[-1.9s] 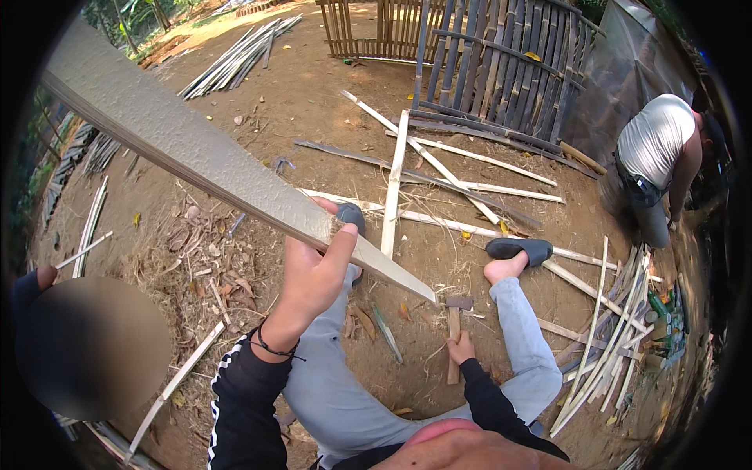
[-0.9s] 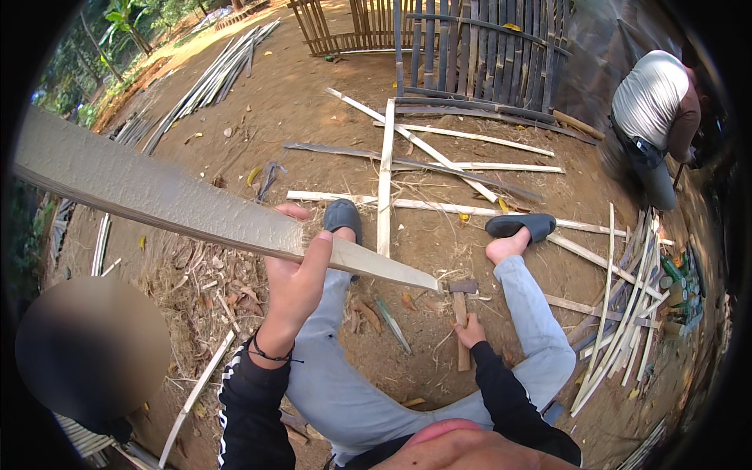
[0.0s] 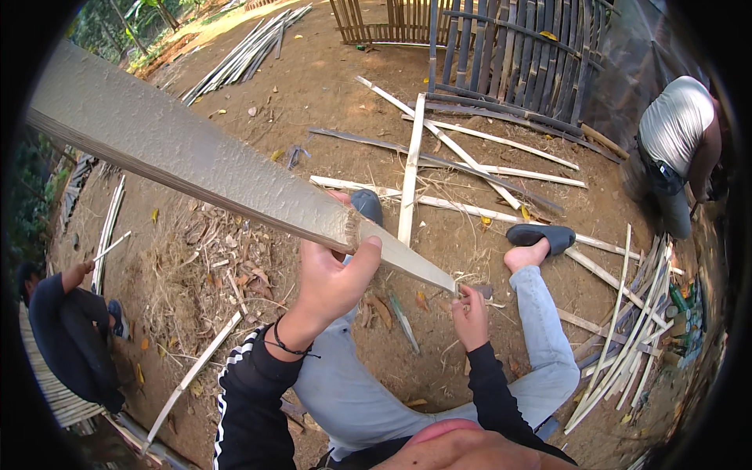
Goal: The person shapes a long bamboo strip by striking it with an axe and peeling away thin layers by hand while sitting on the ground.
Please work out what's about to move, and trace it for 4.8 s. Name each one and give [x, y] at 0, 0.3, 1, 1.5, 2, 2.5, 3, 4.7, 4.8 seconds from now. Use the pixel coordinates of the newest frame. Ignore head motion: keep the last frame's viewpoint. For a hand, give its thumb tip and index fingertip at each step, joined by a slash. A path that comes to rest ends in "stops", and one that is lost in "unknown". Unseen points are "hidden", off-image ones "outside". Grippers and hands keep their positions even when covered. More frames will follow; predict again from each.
long pale bamboo strip: [303, 211] [315, 214] [324, 226] [323, 262] [425, 313] [414, 388] [405, 395] [407, 387] [405, 387]
small wooden-handled axe: [482, 298] [482, 298] [482, 298] [472, 318] [473, 308] [464, 391] [451, 398] [458, 369] [460, 369]
left hand: [368, 241]/[343, 201] [354, 249]/[359, 200] [329, 262]/[350, 198] [260, 266]/[319, 220] [366, 374]/[359, 345] outside outside outside outside
right hand: [453, 307]/[464, 291] [380, 290]/[394, 254] [378, 269]/[389, 265] [472, 317]/[487, 310] [465, 322]/[478, 315] [473, 387]/[473, 372] [461, 393]/[465, 382] [463, 370]/[464, 362] [462, 371]/[462, 363]

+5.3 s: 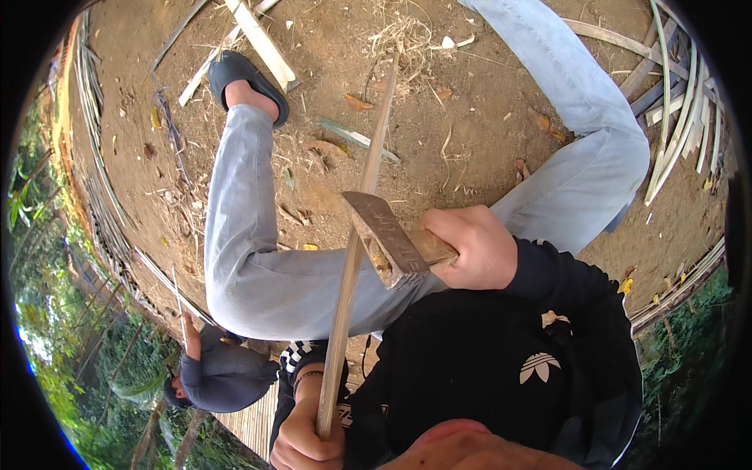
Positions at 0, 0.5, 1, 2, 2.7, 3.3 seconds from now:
long pale bamboo strip: [348, 282] [344, 280] [347, 268] [321, 256] [335, 270] [338, 269]
small wooden-handled axe: [414, 244] [407, 235] [416, 164] [419, 80] [410, 76] [424, 58]
left hand: [331, 469]/[308, 454] [327, 469]/[309, 454] [321, 463]/[306, 452] [273, 467]/[277, 450] [281, 454]/[280, 440] [287, 461]/[280, 449]
right hand: [431, 242]/[432, 224] [431, 248]/[426, 228] [428, 193]/[424, 180] [412, 87]/[419, 82] [406, 100]/[413, 78] [417, 78]/[426, 68]

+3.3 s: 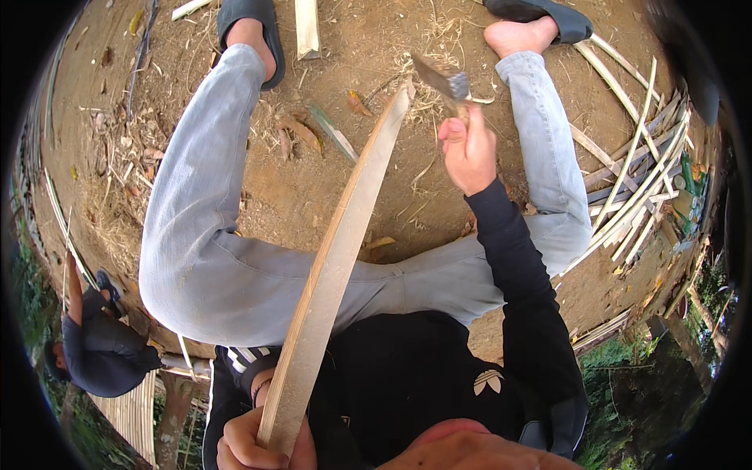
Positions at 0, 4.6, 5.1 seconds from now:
small wooden-handled axe: [458, 103] [490, 101] [492, 114]
right hand: [446, 118]/[451, 111] [444, 104]/[427, 125] [432, 103]/[420, 122]

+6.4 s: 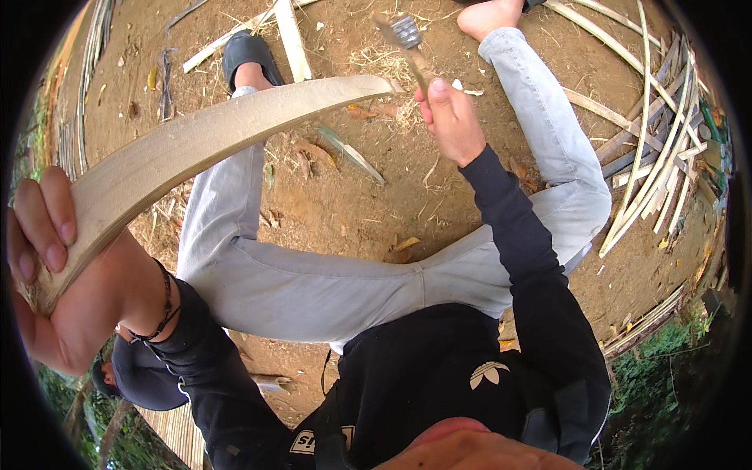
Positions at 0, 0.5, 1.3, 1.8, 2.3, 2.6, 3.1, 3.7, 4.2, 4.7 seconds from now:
long pale bamboo strip: [182, 146] [181, 149] [202, 85] hidden hidden hidden hidden hidden hidden hidden
small wooden-handled axe: [417, 68] [416, 79] [433, 102] [457, 105] [464, 121] stops
right hand: [436, 82]/[421, 108] [432, 90]/[423, 116] [426, 118]/[436, 127] [448, 121]/[459, 114] [435, 126]/[460, 89] [387, 159]/[395, 115] [385, 165]/[388, 132] unknown

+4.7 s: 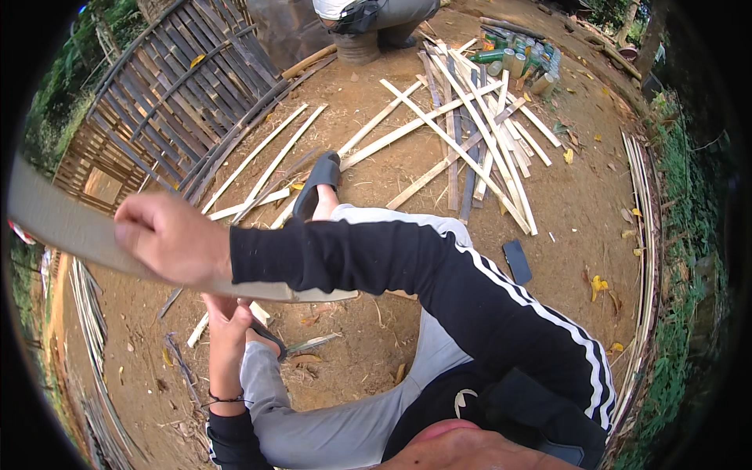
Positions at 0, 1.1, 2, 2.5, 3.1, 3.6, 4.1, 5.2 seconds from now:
long pale bamboo strip: [129, 253] [196, 348] [198, 348] [198, 355] [200, 357] [192, 356] [192, 368] [195, 371]
small wooden-handled axe: [397, 294] [350, 273] [336, 291] [324, 208] [283, 212] [342, 295] stops
left hand: [234, 310]/[217, 269] [149, 351]/[158, 353] [153, 352]/[158, 359] [150, 359]/[157, 364] [150, 355]/[158, 359] [159, 357]/[163, 363] [153, 375]/[158, 379] [151, 372]/[168, 378]
right hand: [119, 235]/[126, 241] [363, 285]/[368, 276] [343, 298]/[349, 291] [293, 279]/[286, 262] [282, 270]/[281, 265] [347, 314]/[353, 316] [347, 311]/[352, 310] [338, 306]/[339, 306]

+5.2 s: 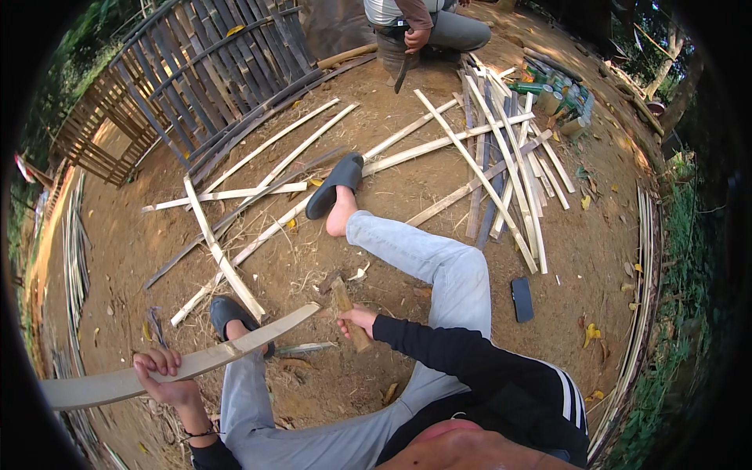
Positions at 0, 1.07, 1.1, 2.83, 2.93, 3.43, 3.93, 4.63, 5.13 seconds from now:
long pale bamboo strip: [182, 368] [192, 375] [190, 375] [194, 373] [193, 374] [195, 378] stops
small wooden-handled axe: [343, 301] [362, 250] [359, 261] [321, 228] [336, 266] [317, 238] [314, 308] [294, 271] [339, 309]
left hand: [133, 361]/[151, 370] [147, 373]/[153, 382] [148, 370]/[154, 380] [149, 377]/[150, 382] [149, 376]/[149, 380] [153, 381]/[154, 387] [156, 383]/[156, 390] [161, 380]/[161, 385] [162, 377]/[163, 383]
right hand: [338, 315]/[338, 315] [312, 290]/[314, 286] [332, 301]/[334, 299] [306, 290]/[314, 293] [325, 311]/[332, 314] [313, 294]/[322, 299] [339, 326]/[349, 329] [319, 310]/[329, 314] [360, 333]/[368, 335]

